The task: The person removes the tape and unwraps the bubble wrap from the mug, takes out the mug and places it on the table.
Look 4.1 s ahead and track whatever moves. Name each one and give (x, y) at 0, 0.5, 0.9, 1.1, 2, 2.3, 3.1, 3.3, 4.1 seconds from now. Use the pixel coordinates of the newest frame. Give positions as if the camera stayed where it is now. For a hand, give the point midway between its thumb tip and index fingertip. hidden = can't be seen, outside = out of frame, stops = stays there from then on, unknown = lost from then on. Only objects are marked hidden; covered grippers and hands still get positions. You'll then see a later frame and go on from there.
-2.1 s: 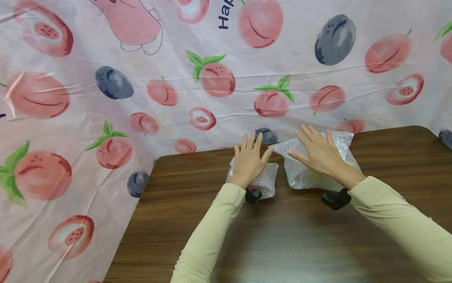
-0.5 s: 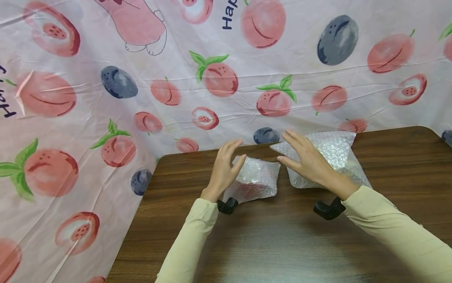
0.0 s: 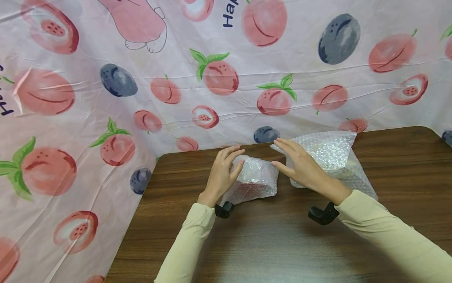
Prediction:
left hand: (236, 155) (236, 161) (236, 167) (235, 169) (235, 173) (235, 173) (236, 174) (237, 175) (237, 180)
right hand: (266, 152) (259, 156) (254, 161) (250, 164) (242, 175) (242, 177) stops

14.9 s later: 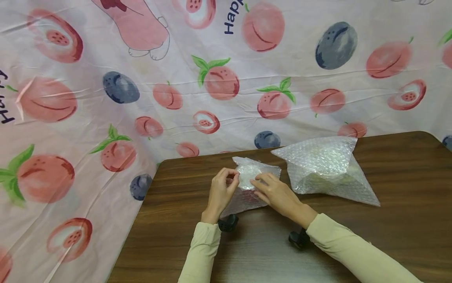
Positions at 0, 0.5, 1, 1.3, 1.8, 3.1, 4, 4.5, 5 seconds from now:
left hand: (230, 174) (226, 161) (226, 147) (226, 145) (226, 147) (225, 153) (224, 155) (233, 170) (232, 172)

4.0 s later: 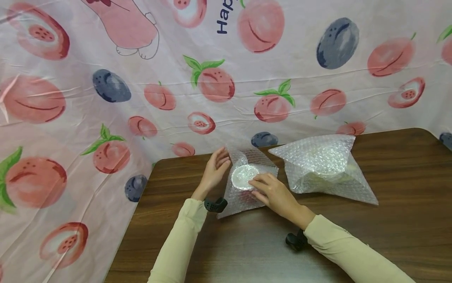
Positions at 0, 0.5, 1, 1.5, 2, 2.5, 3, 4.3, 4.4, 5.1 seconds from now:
small bubble wrap sheet: (245, 184) (246, 184) (245, 184) (245, 183) (246, 182) (246, 182) (247, 182) (257, 181) stops
left hand: (220, 154) (230, 170) (229, 172) (229, 172) (232, 174) stops
right hand: (242, 188) (242, 188) (240, 188) (240, 186) (241, 185) (242, 183) (246, 180) (285, 179) (288, 180) (301, 187)

